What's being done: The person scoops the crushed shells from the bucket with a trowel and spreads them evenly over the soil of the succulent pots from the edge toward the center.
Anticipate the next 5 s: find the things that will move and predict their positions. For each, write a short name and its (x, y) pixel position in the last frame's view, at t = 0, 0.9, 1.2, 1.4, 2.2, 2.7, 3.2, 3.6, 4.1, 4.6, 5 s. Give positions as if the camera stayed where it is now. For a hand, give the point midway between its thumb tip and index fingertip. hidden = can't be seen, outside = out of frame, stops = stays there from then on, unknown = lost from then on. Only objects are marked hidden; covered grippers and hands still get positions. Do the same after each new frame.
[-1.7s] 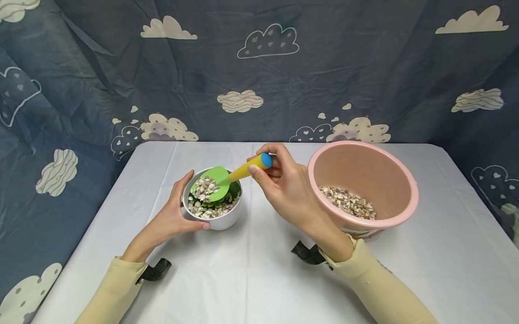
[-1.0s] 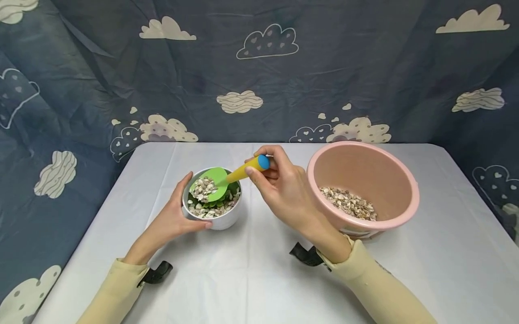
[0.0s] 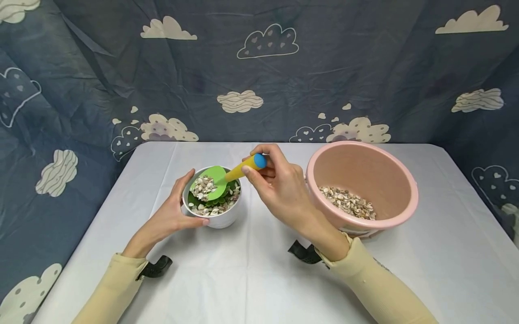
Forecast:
green trowel with yellow handle: (229, 177) (230, 176) (230, 175) (230, 176) (231, 175) (232, 174) (232, 176) (232, 177) (239, 172) (255, 169) (282, 163)
left hand: (210, 194) (211, 193) (210, 193) (211, 194) (210, 191) (210, 192) (211, 192) (211, 192) (207, 192) (206, 190) (211, 184)
right hand: (256, 163) (257, 163) (258, 162) (257, 163) (260, 163) (261, 165) (260, 171) (261, 172) (279, 159) (302, 156) (333, 153)

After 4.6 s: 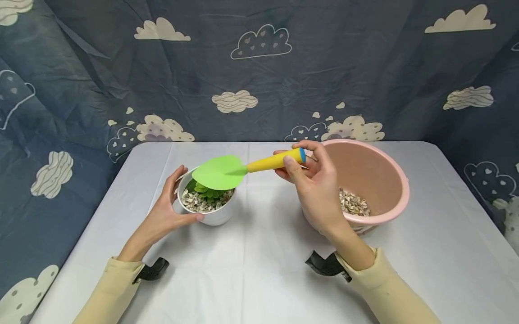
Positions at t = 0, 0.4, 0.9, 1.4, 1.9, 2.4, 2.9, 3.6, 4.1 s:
green trowel with yellow handle: (248, 167) (274, 162) (312, 151) (344, 148) (379, 146) (388, 152) (365, 169) (352, 163) (363, 169)
left hand: (201, 190) (206, 183) (229, 173) (258, 170) (290, 172) (312, 173) (316, 174) stops
right hand: (294, 154) (325, 151) (369, 144) (403, 142) (441, 140) (439, 137) (395, 148) (373, 150) (376, 153)

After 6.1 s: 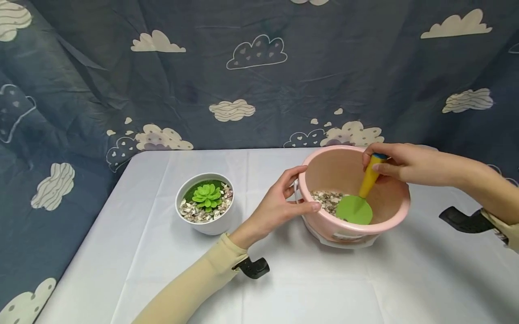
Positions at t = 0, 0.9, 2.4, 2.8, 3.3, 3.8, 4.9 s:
green trowel with yellow handle: (364, 191) (355, 196) (364, 184) (370, 182) (377, 181) (381, 181) (379, 174)
left hand: (319, 185) (319, 186) (319, 186) (318, 187) (318, 186) (314, 187) (252, 187)
right hand: (374, 169) (368, 175) (403, 165) (414, 164) (426, 168) (435, 169) (432, 166)

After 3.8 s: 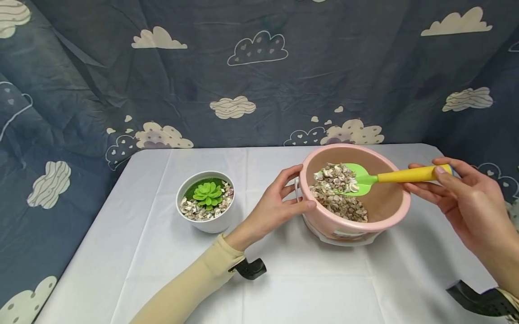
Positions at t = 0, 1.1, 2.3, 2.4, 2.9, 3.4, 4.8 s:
green trowel with yellow handle: (383, 177) (380, 170) (321, 159) (317, 160) (291, 165) (257, 172) (229, 180)
left hand: (315, 183) (253, 183) (186, 181) (187, 182) (192, 186) stops
right hand: (436, 165) (434, 161) (375, 148) (369, 149) (342, 152) (306, 158) (265, 162)

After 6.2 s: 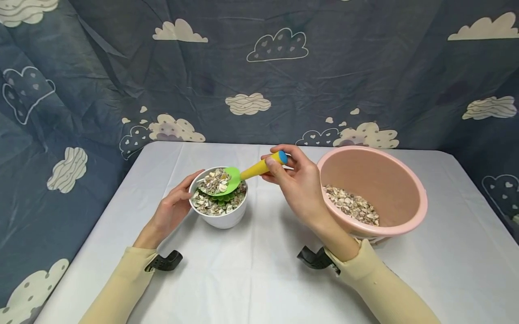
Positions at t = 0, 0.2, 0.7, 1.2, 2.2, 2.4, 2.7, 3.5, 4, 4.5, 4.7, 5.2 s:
left hand: (206, 183) (206, 183) (206, 185) (206, 186) (211, 191) (212, 193) (214, 194) stops
right hand: (275, 156) (273, 155) (272, 154) (270, 154) (267, 154) (267, 155) (268, 155) (264, 153) (271, 153) (266, 157) stops

